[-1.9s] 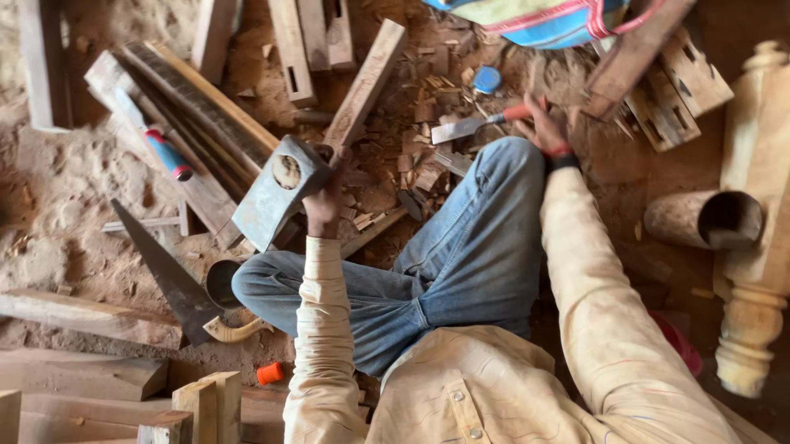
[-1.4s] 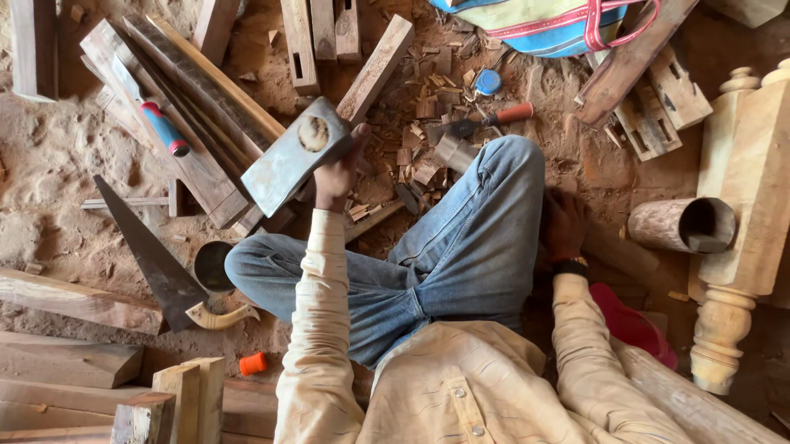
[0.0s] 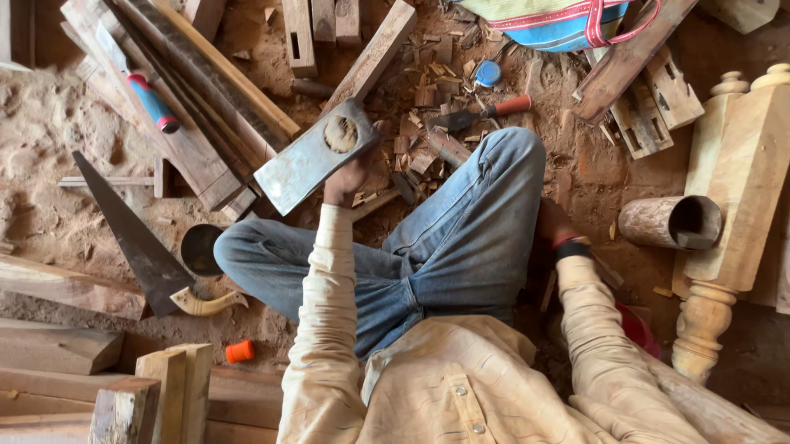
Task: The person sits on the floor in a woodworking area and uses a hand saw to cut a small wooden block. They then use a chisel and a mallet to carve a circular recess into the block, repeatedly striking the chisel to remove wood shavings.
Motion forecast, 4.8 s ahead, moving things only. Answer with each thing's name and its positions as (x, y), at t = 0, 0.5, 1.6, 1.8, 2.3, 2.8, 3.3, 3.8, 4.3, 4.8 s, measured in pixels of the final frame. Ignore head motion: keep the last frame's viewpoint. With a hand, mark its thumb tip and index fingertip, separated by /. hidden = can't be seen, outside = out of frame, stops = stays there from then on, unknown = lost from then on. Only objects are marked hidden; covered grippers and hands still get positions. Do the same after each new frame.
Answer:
steel adze with wooden handle: (321, 152) (303, 138) (310, 144) (310, 153) (304, 148) (308, 152) (323, 147) (419, 90) (386, 84) (359, 73)
wide chisel with orange-red handle: (483, 113) (483, 113) (477, 58) (476, 70) (481, 90) (468, 83) (460, 96) (451, 99) (443, 102) (443, 109)
left hand: (384, 129)/(388, 122) (372, 114)/(364, 133) (376, 124)/(375, 129) (378, 123)/(370, 146) (375, 116)/(364, 142) (376, 124)/(368, 139) (386, 131)/(379, 109) (403, 139)/(394, 108) (394, 136)/(380, 124) (395, 141)/(376, 128)
right hand: (521, 207)/(521, 197) (460, 131)/(462, 108) (473, 59)/(488, 53) (490, 54)/(498, 52) (488, 66)/(494, 79) (463, 59)/(472, 71) (430, 89)/(443, 93) (416, 107)/(427, 106) (411, 114)/(423, 115) (411, 120)/(422, 123)

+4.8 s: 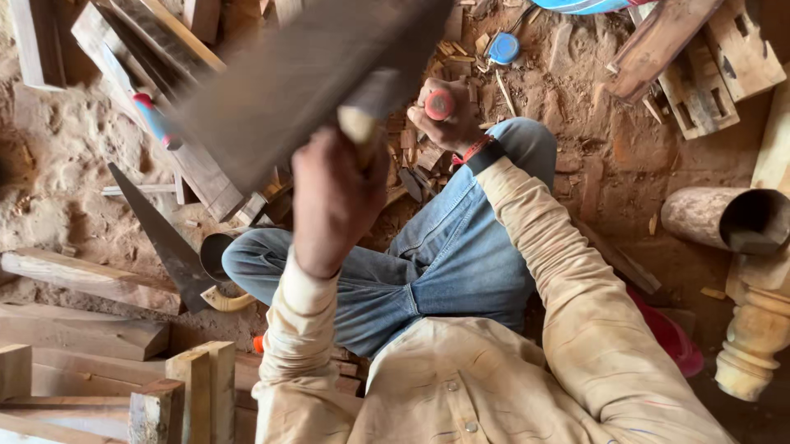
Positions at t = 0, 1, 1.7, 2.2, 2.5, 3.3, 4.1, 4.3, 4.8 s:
steel adze with wooden handle: (333, 84) (290, 131) (298, 153) (288, 159) (282, 156) (126, 54) (332, 80) (399, 89) (284, 146)
wide chisel with orange-red handle: (439, 106) (478, 77) (469, 73) (476, 77) (473, 78) (448, 91) (442, 100) (441, 117) (499, 80)
left hand: (380, 153)/(357, 141) (364, 120)/(360, 124) (372, 136)/(365, 131) (362, 135)/(363, 146) (358, 130)/(357, 145) (249, 77)/(211, 38) (357, 122)/(352, 130) (398, 147)/(384, 115) (361, 117)/(357, 132)
right hand: (413, 113)/(426, 115) (469, 53)/(482, 49) (453, 46)/(466, 53) (466, 48)/(479, 57) (462, 50)/(475, 58) (421, 90)/(436, 94) (413, 108)/(427, 107) (418, 96)/(430, 93) (502, 32)/(512, 31)

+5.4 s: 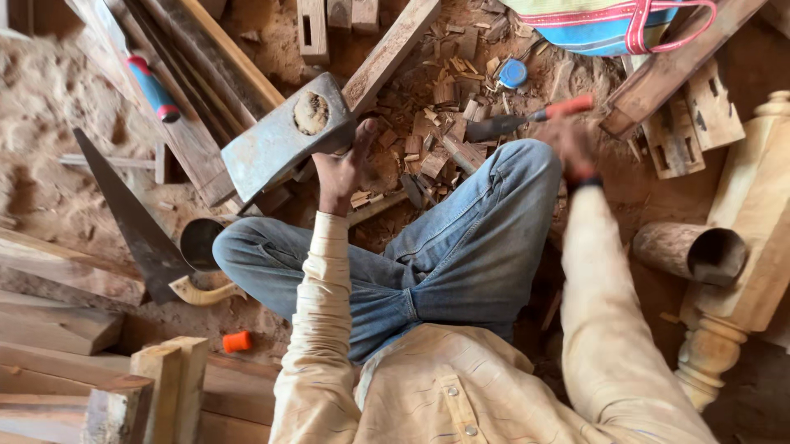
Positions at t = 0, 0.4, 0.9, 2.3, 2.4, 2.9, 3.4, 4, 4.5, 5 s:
steel adze with wooden handle: (291, 133) (290, 146) (350, 155) (325, 152) (318, 146) (321, 146) (302, 180) (314, 182) (355, 198) (455, 107)
wide chisel with orange-red handle: (528, 117) (523, 119) (523, 119) (523, 119) (523, 119) (523, 119) (538, 107) (489, 112) (482, 124) (474, 147)
left hand: (372, 120)/(364, 119) (364, 124)/(349, 114) (402, 144)/(404, 128) (391, 134)/(382, 115) (386, 132)/(379, 115) (397, 141)/(397, 126) (386, 150)/(389, 128) (397, 154)/(399, 128) (410, 166)/(393, 136) (424, 155)/(413, 136)
right hand: (533, 135)/(539, 126) (527, 226)/(536, 210) (523, 210)/(534, 192) (538, 220)/(545, 208) (541, 223)/(547, 210) (553, 174)/(553, 157) (570, 69)/(595, 62) (474, 102)/(487, 93) (458, 108)/(470, 114) (449, 122)/(455, 109)

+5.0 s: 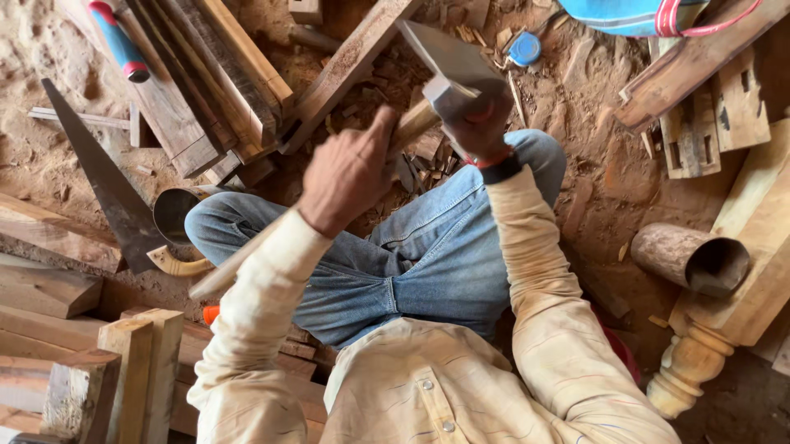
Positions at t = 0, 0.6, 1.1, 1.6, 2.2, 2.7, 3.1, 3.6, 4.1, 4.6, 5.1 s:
steel adze with wooden handle: (447, 89) (453, 80) (449, 77) (447, 86) (443, 95) (400, 80) (463, 94) (514, 36) (526, 18) (504, 23) (493, 22)
wide chisel with orange-red handle: (467, 133) (457, 139) (456, 136) hidden hidden (475, 100) hidden hidden hidden hidden hidden
left hand: (410, 140)/(398, 118) (418, 148)/(407, 115) (416, 154)/(407, 121) (399, 146)/(394, 112) (408, 171)/(400, 128) (405, 165)/(383, 132) (419, 171)/(404, 145) (433, 137)/(429, 108) (431, 123)/(425, 102) (423, 131)/(413, 100) (423, 121)/(416, 110)
right hand: (444, 101)/(452, 87) (449, 94)/(457, 78) (455, 88)/(460, 68) (441, 84)/(462, 64) (441, 102)/(461, 75) (488, 70)/(499, 73) (467, 101)/(474, 82) (466, 92)/(473, 71) (462, 90)/(470, 67) (451, 95)/(461, 67) (451, 96)/(456, 63)

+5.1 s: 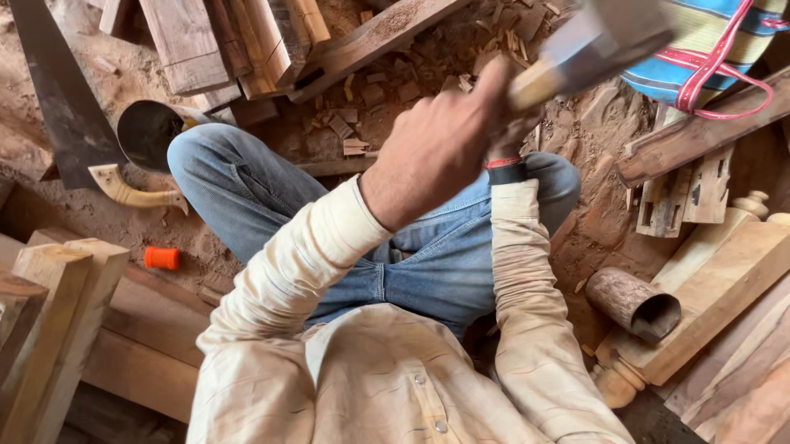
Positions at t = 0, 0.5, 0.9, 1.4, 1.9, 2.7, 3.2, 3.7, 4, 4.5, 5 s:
steel adze with wooden handle: (586, 47) (524, 79) (532, 57) (548, 93) (574, 99) (520, 87) (522, 85) (514, 90) (531, 76) (514, 103) (518, 107)
wide chisel with orange-red handle: hidden hidden (571, 119) (544, 117) (520, 115) hidden hidden (488, 140) (553, 124) (490, 155) (485, 155)
left hand: (476, 120)/(473, 107) (453, 166)/(452, 117) (462, 162)/(453, 101) (470, 181)/(463, 133) (469, 183)/(475, 134) (460, 147)/(463, 107) (465, 156)/(466, 98) (455, 153)/(460, 108) (457, 168)/(457, 107) (454, 151)/(459, 123) (459, 149)/(462, 125)
right hand: (491, 101)/(505, 70) (553, 59)/(549, 75) (582, 83)/(588, 87) (506, 110)/(519, 106) (506, 103)/(524, 91) (497, 101)/(523, 80) (495, 108)/(524, 81) (484, 92)/(494, 83) (542, 93)/(555, 76) (500, 119)/(539, 99) (494, 92)/(514, 82)

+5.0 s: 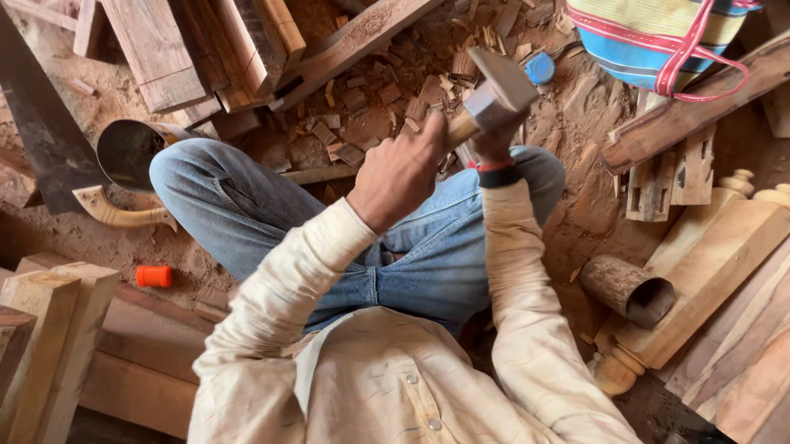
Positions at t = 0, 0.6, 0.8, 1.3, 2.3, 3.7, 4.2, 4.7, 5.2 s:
steel adze with wooden handle: (494, 101) (487, 101) (543, 77) (330, 47) (334, 109) (355, 139) outside (444, 58) (439, 76)
wide chisel with orange-red handle: (469, 150) (484, 115) (490, 100) (528, 127) (522, 90) (490, 94) (489, 88) (518, 98) (489, 110)
left hand: (440, 147)/(440, 123) (439, 147)/(443, 107) (476, 164)/(476, 104) (425, 83)/(416, 39) (417, 124)/(410, 86) (424, 136)/(402, 99) (405, 119)/(389, 79) (393, 185)/(383, 155) (393, 203)/(384, 174)
right hand: (473, 88)/(492, 76) (457, 83)/(467, 84) (462, 82)/(468, 84) (451, 122)/(460, 113) (515, 60)/(533, 52) (470, 78)/(478, 83) (466, 82)/(476, 88) (504, 70)/(508, 79) (471, 97)/(477, 103)

